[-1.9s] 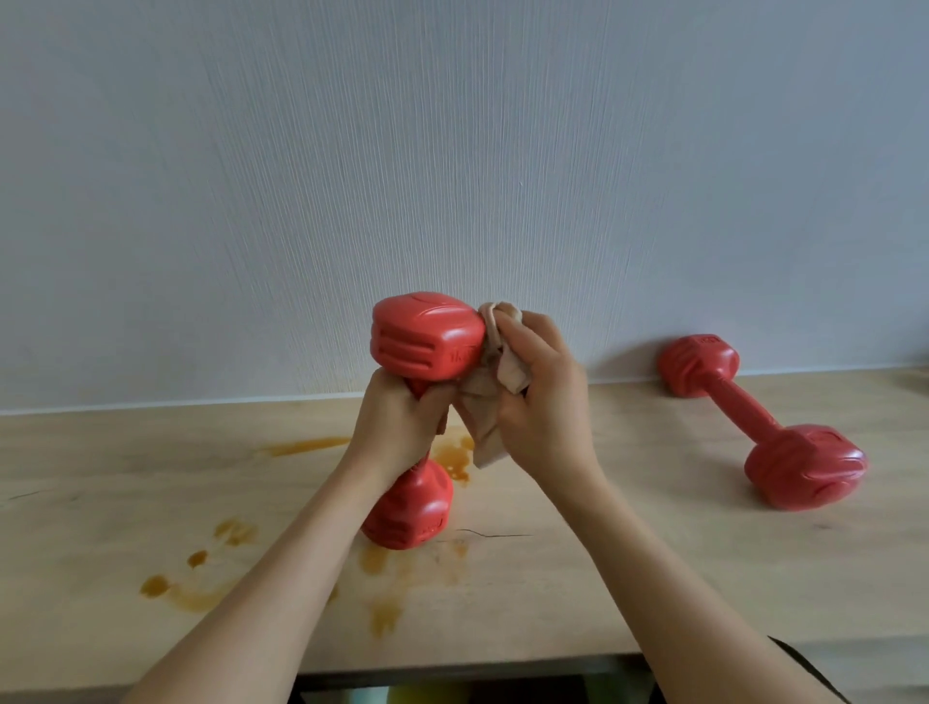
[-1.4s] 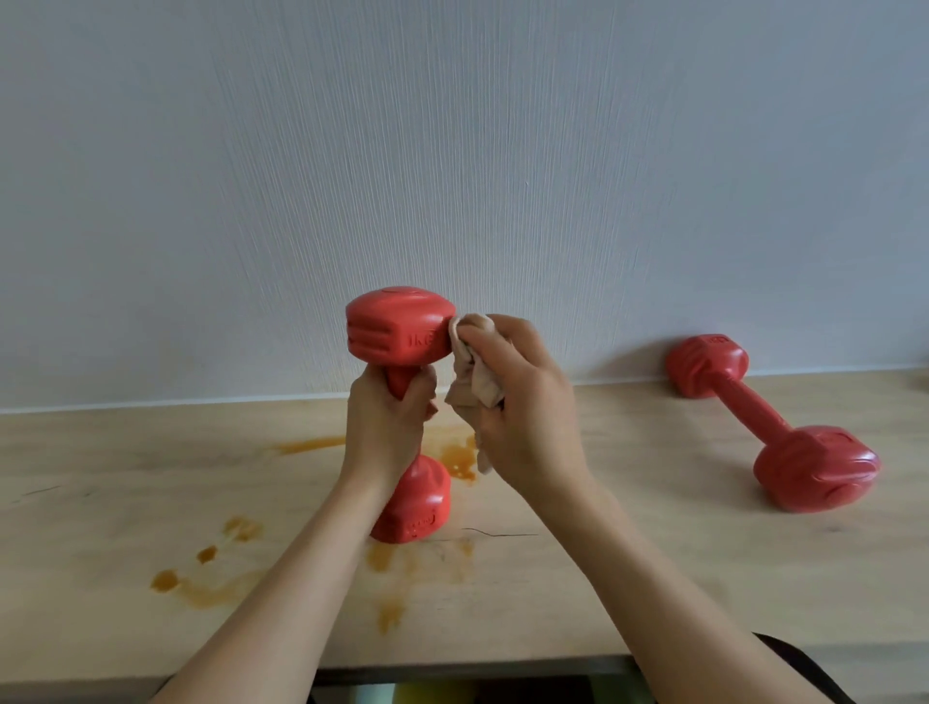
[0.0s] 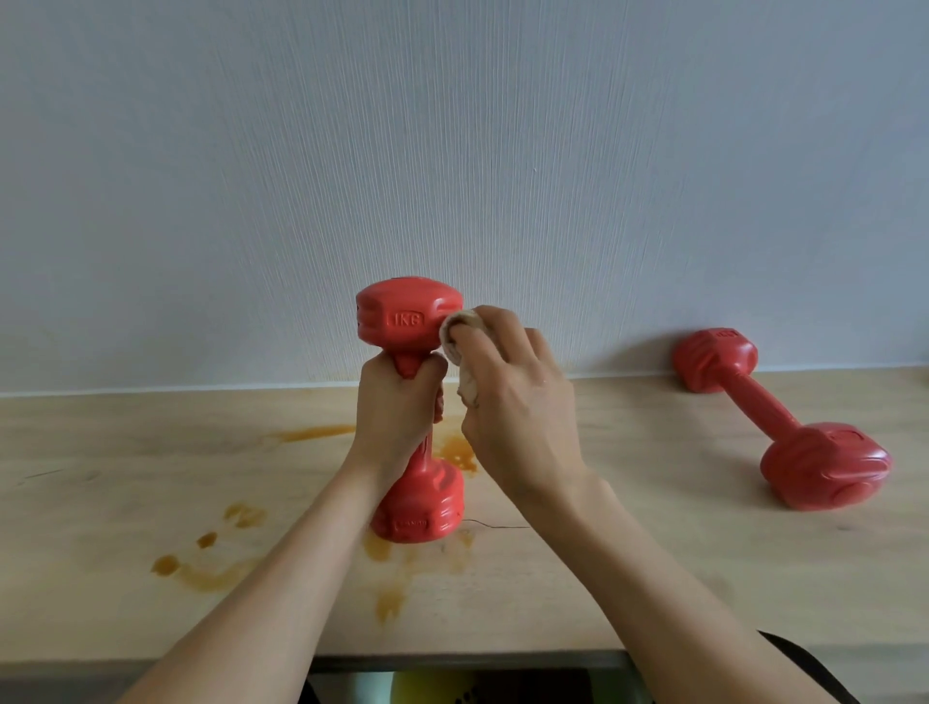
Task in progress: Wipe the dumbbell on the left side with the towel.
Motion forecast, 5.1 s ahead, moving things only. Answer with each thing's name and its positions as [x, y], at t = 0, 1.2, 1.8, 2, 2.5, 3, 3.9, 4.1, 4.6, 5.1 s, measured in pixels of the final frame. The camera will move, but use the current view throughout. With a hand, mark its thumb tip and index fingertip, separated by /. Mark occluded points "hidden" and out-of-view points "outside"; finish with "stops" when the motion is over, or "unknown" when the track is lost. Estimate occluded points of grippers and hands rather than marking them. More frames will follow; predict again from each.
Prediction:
red dumbbell: [414, 409] [439, 412] [431, 412] [438, 415] [422, 414] stops
stained white towel: [460, 351] [458, 330] [497, 354] [507, 352] [494, 362] [484, 359] [477, 362] [494, 377] [475, 369] [496, 369]
left hand: [439, 362]/[443, 384] [461, 359]/[460, 375] [456, 367]/[456, 389] [471, 372]/[469, 403] [450, 362]/[449, 377] [443, 358]/[444, 379] stops
right hand: [481, 362]/[450, 337] [463, 330]/[441, 320] [503, 341]/[490, 291] [506, 333]/[493, 292] [490, 351]/[488, 296] [477, 365]/[467, 310] [478, 365]/[461, 323] [494, 369]/[477, 327] [487, 372]/[458, 334] [495, 374]/[481, 347]

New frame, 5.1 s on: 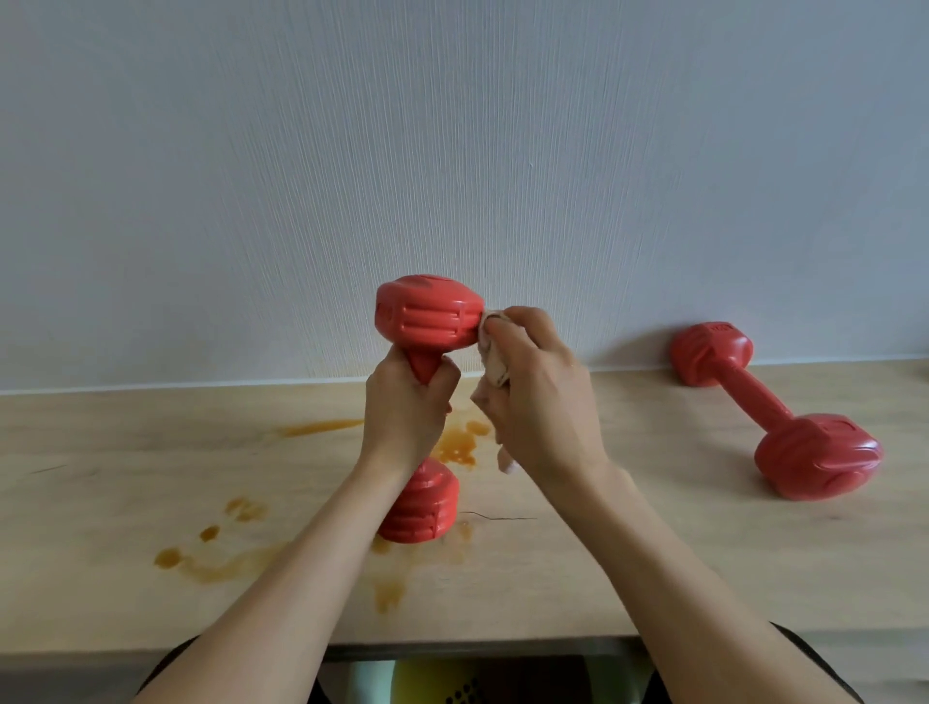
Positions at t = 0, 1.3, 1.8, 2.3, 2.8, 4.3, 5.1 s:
red dumbbell: [422, 406] [426, 434] [402, 417] [402, 428] [414, 430] [422, 430] [397, 422]
stained white towel: [493, 363] [538, 362] [552, 384] [504, 355] [530, 349] [401, 298] [472, 344]
left hand: [444, 357]/[437, 374] [487, 429]/[449, 440] [450, 382]/[427, 408] [446, 393]/[430, 401] [464, 400]/[446, 409] [461, 388]/[449, 413] [451, 370]/[435, 382]
right hand: [492, 367]/[479, 341] [524, 352]/[477, 319] [547, 364]/[507, 326] [494, 313]/[458, 308] [488, 298]/[476, 321] [390, 303]/[388, 258] [469, 342]/[461, 352]

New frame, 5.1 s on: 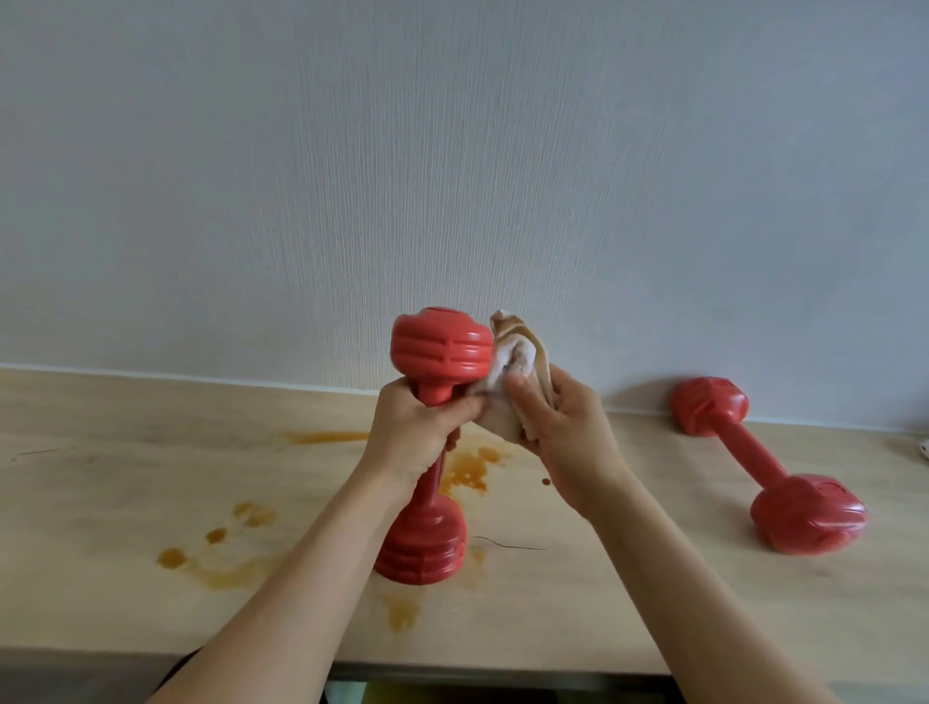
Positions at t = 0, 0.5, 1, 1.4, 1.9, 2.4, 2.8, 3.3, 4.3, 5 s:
red dumbbell: [431, 441] [418, 439] [423, 451] [439, 455] [442, 457] [443, 453] [437, 452] [453, 457] [456, 443] [472, 439]
stained white towel: [511, 375] [560, 441] [416, 364] [448, 374] [457, 366] [457, 364] [480, 369] [525, 389] [526, 387] [531, 376]
left hand: [487, 397]/[472, 406] [469, 383]/[454, 388] [443, 416]/[440, 415] [494, 427]/[480, 406] [466, 426]/[463, 428] [475, 421]/[473, 413] [474, 424]/[471, 418] [493, 453]/[495, 441] [478, 442]/[477, 422] [508, 438]/[500, 429]
right hand: [510, 372]/[496, 380] [586, 362]/[563, 393] [416, 345]/[447, 327] [423, 383]/[436, 292] [439, 383]/[463, 301] [432, 383]/[461, 295] [472, 385]/[478, 305] [485, 409]/[518, 322] [483, 401]/[523, 318] [471, 404]/[530, 317]

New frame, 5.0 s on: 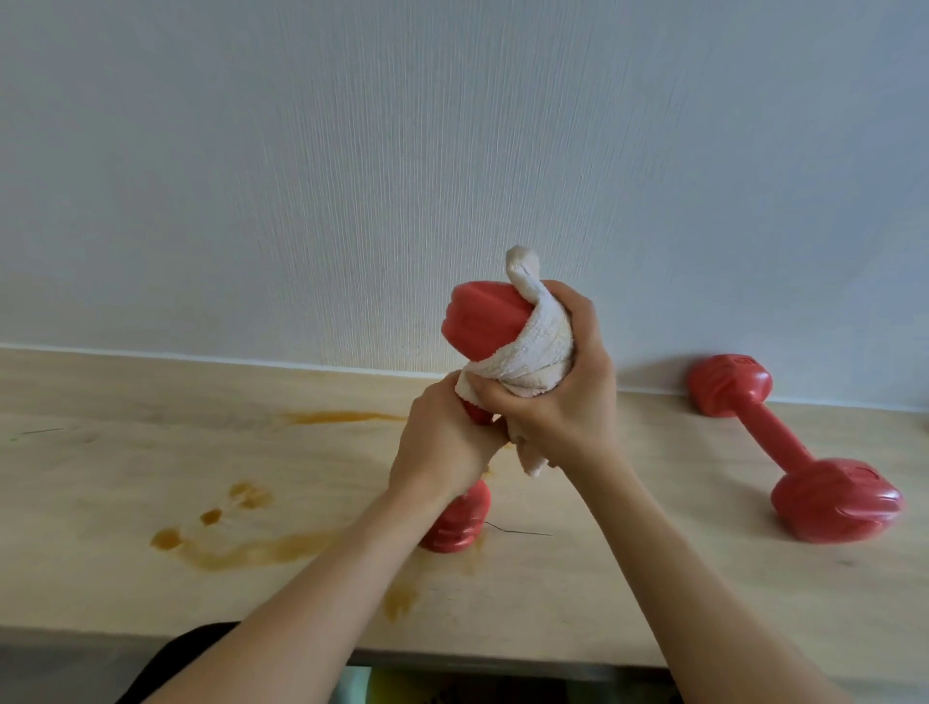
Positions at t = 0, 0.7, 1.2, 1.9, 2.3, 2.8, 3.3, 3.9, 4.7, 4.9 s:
red dumbbell: [470, 421] [467, 411] [474, 419] [482, 422] [507, 414] [479, 391] [471, 411] [461, 387] [435, 406] [440, 411]
stained white towel: [533, 353] [548, 353] [553, 382] [535, 421] [548, 417] [562, 392] [571, 372] [572, 398] [522, 349] [513, 350]
left hand: [510, 419]/[501, 410] [501, 397]/[479, 388] [514, 433]/[497, 426] [522, 463]/[502, 377] [466, 440]/[455, 428] [509, 431]/[533, 429] [487, 372]/[500, 392] [489, 343]/[492, 346] [458, 352]/[455, 360] [468, 353]/[453, 354]
right hand: [468, 384]/[532, 289] [477, 384]/[547, 301] [507, 381]/[526, 346] [499, 405]/[493, 379] [495, 402]/[508, 378] [519, 436]/[504, 381] [538, 379]/[551, 348] [561, 357]/[590, 341] [512, 335]/[514, 323] [503, 331]/[499, 329]

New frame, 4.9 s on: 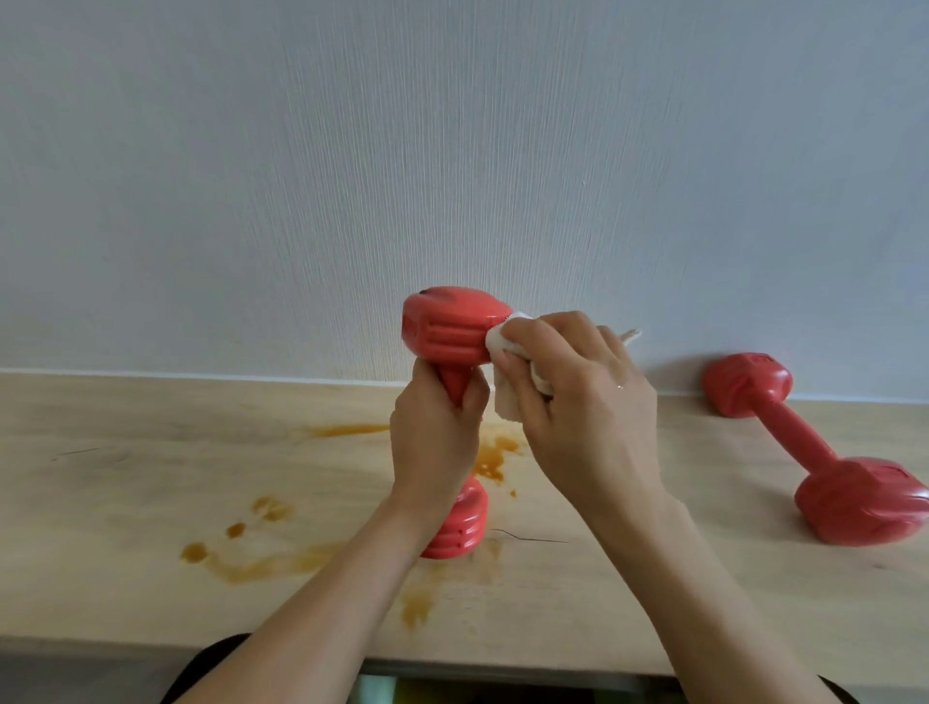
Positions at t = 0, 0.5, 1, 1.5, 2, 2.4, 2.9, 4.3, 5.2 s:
red dumbbell: [450, 421] [466, 424] [468, 426] [457, 424] [458, 426] [452, 426] [459, 431] [457, 436] [446, 444]
stained white towel: [517, 360] [558, 405] [553, 409] [526, 399] [524, 400] [520, 348] [527, 395] [540, 416] [529, 419]
left hand: [476, 363]/[461, 364] [495, 372]/[482, 376] [495, 373]/[483, 372] [477, 369]/[466, 372] [479, 373]/[470, 376] [482, 366]/[473, 382] [491, 379]/[482, 383] [495, 389]/[485, 420] [482, 393]/[480, 436]
right hand: [506, 342]/[503, 340] [555, 325]/[544, 341] [548, 326]/[540, 344] [524, 338]/[510, 343] [528, 350]/[520, 348] [508, 356]/[516, 349] [493, 368]/[537, 355] [543, 349]/[541, 341] [541, 347]/[527, 354]

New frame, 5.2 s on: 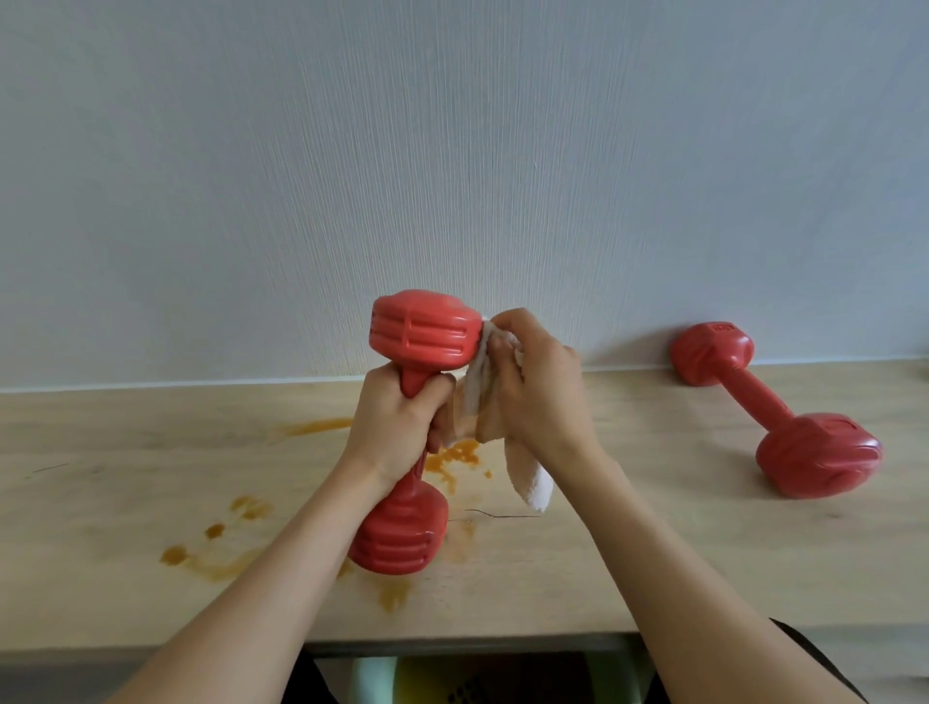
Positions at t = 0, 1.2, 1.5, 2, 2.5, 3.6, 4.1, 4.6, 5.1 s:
red dumbbell: [411, 430] [437, 435] [428, 427] [400, 423] [405, 426] [411, 423] [413, 424] [414, 424] [430, 429]
stained white towel: [491, 399] [524, 399] [520, 394] [466, 393] [483, 406] [474, 408] [479, 407] [456, 372] [504, 392]
left hand: [445, 378]/[442, 420] [482, 388]/[467, 428] [478, 375]/[466, 386] [437, 365]/[433, 408] [438, 384]/[435, 424] [439, 381]/[435, 413] [443, 382]/[444, 416] [448, 361]/[433, 403] [464, 386]/[459, 420]
right hand: [497, 328]/[485, 337] [518, 311]/[511, 334] [520, 315]/[511, 334] [470, 340]/[462, 355] [490, 334]/[479, 346] [485, 351]/[485, 363] [495, 350]/[481, 345] [456, 322]/[454, 278] [505, 321]/[469, 310]

